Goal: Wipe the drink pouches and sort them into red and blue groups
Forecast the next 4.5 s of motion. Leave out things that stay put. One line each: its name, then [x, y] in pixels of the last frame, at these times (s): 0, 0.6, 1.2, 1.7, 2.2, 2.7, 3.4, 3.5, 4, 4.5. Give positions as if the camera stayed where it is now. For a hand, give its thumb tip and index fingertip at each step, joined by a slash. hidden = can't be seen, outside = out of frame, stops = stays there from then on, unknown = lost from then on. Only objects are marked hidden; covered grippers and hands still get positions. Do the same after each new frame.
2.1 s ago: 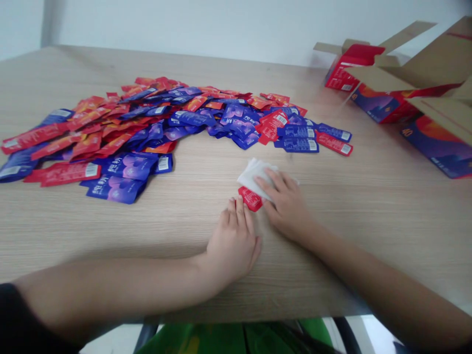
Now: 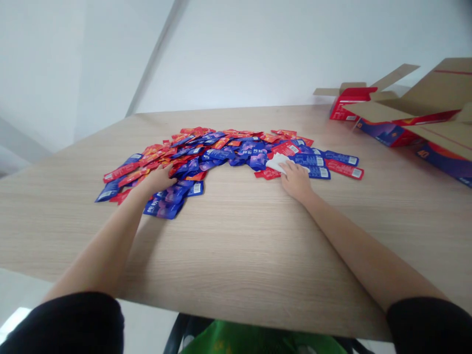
white folded tissue: [280, 163] [283, 171] [298, 177] [297, 176] [291, 183] [283, 193] [262, 210] [263, 210] [275, 225] [281, 222]
red drink pouch: hidden [159, 171] [268, 209] [301, 244] [279, 216] [272, 217] [283, 197] [282, 197] hidden hidden
right hand: [283, 174]/[279, 164] [292, 179]/[285, 169] [305, 188]/[298, 179] [306, 187]/[299, 177] [300, 187]/[297, 181] [294, 191]/[290, 185] [273, 227]/[265, 207] [273, 228]/[265, 207] [273, 229]/[271, 204] [283, 214]/[282, 209]

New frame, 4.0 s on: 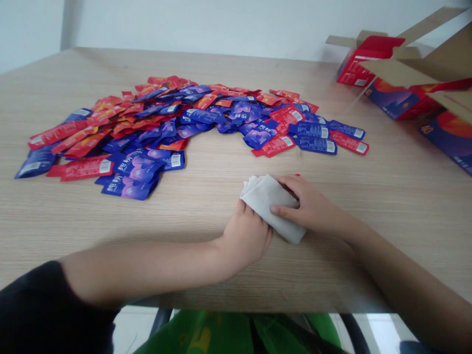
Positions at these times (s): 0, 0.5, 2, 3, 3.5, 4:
white folded tissue: [272, 206] [281, 204] [321, 187] [330, 174] [327, 166] [324, 160]
left hand: [273, 228]/[273, 209] [272, 228]/[267, 212] [270, 226]/[268, 197] stops
right hand: [270, 211]/[268, 182] [285, 195]/[283, 188] [332, 181]/[351, 202] [338, 175]/[344, 173] unknown

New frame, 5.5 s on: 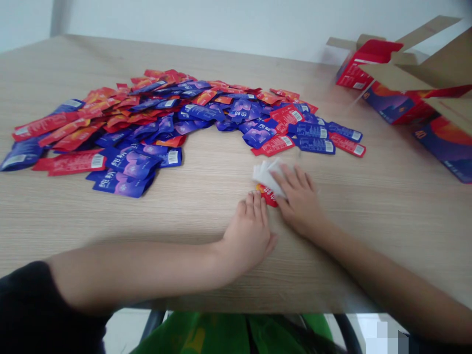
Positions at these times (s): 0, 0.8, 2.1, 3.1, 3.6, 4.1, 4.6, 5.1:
white folded tissue: [273, 176] [267, 180] [269, 173] [272, 169] [257, 190] [279, 158] [262, 179] [261, 185]
red drink pouch: [268, 195] [268, 198] [267, 193] [271, 189] [282, 175] [272, 183] [270, 196] [273, 187]
left hand: [275, 233]/[263, 200] [270, 227]/[262, 199] [274, 233]/[261, 199] [270, 228]/[266, 199] [265, 229]/[263, 205] stops
right hand: [278, 191]/[273, 172] [279, 191]/[269, 173] [279, 187]/[269, 171] [277, 191]/[267, 174] [274, 194]/[261, 179] [280, 186]/[270, 169] [277, 191]/[263, 177] [276, 193]/[262, 179]

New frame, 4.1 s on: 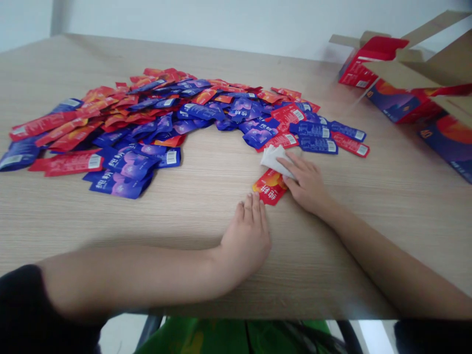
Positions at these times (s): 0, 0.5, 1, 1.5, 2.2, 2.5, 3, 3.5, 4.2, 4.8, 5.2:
white folded tissue: [279, 160] [262, 182] [261, 188] [279, 160] [269, 172] [270, 174] [277, 178] [260, 191] [290, 171] [295, 171] [305, 166]
red drink pouch: [272, 186] [269, 200] [273, 190] [271, 187] [264, 195] [266, 195] [273, 202] [297, 187] [273, 196] [278, 192] [278, 193]
left hand: [264, 231]/[262, 205] [265, 232]/[263, 205] [265, 230]/[258, 204] [265, 230]/[260, 203] [264, 230]/[259, 203] [265, 231]/[261, 203] [267, 233]/[269, 204] [268, 237]/[263, 209] [266, 234]/[258, 205] [270, 207]/[255, 182] [261, 197]/[262, 196]
right hand: [280, 189]/[270, 172] [276, 194]/[263, 180] [275, 197]/[262, 182] [279, 189]/[267, 173] [283, 187]/[269, 172] [284, 186]/[269, 172] [284, 197]/[273, 176] [272, 204]/[259, 188] [290, 190]/[281, 173] [306, 186]/[296, 168] [314, 177]/[308, 159]

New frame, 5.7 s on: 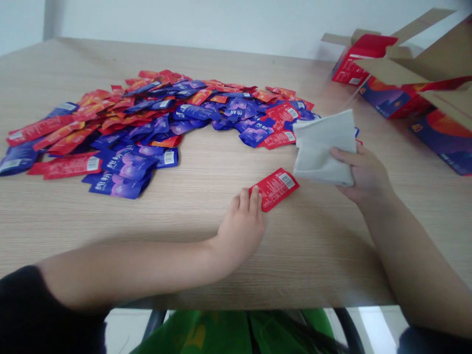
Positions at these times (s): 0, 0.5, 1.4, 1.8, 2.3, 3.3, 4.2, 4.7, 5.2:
white folded tissue: [325, 149] [289, 169] [269, 175] [272, 174] [254, 187] [282, 160] [309, 154] stops
red drink pouch: [274, 189] [270, 196] [263, 197] [262, 195] [260, 196] [270, 179] [289, 135] stops
left hand: [256, 216]/[260, 199] [257, 231]/[261, 206] [262, 231]/[255, 209] [260, 231]/[256, 208] [259, 231]/[256, 209] [267, 221]/[259, 191] [266, 121]/[258, 124] unknown
right hand: [324, 153]/[317, 141] [296, 168]/[290, 156] [270, 200]/[264, 178] [271, 198]/[267, 175] [266, 197]/[258, 178] [285, 177]/[274, 163] [312, 170]/[305, 156] unknown

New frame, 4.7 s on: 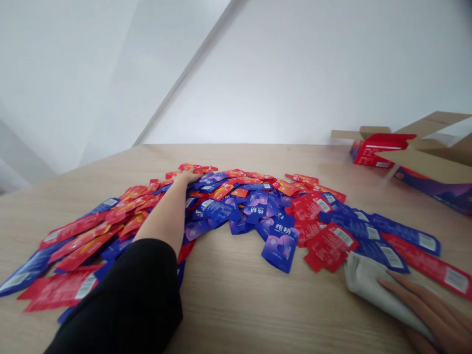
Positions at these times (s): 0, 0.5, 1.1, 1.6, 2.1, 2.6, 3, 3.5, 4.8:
white folded tissue: [380, 288] [378, 286] [388, 291] [388, 292] [387, 291] outside outside stops
red drink pouch: hidden [194, 173] outside outside outside outside outside outside outside

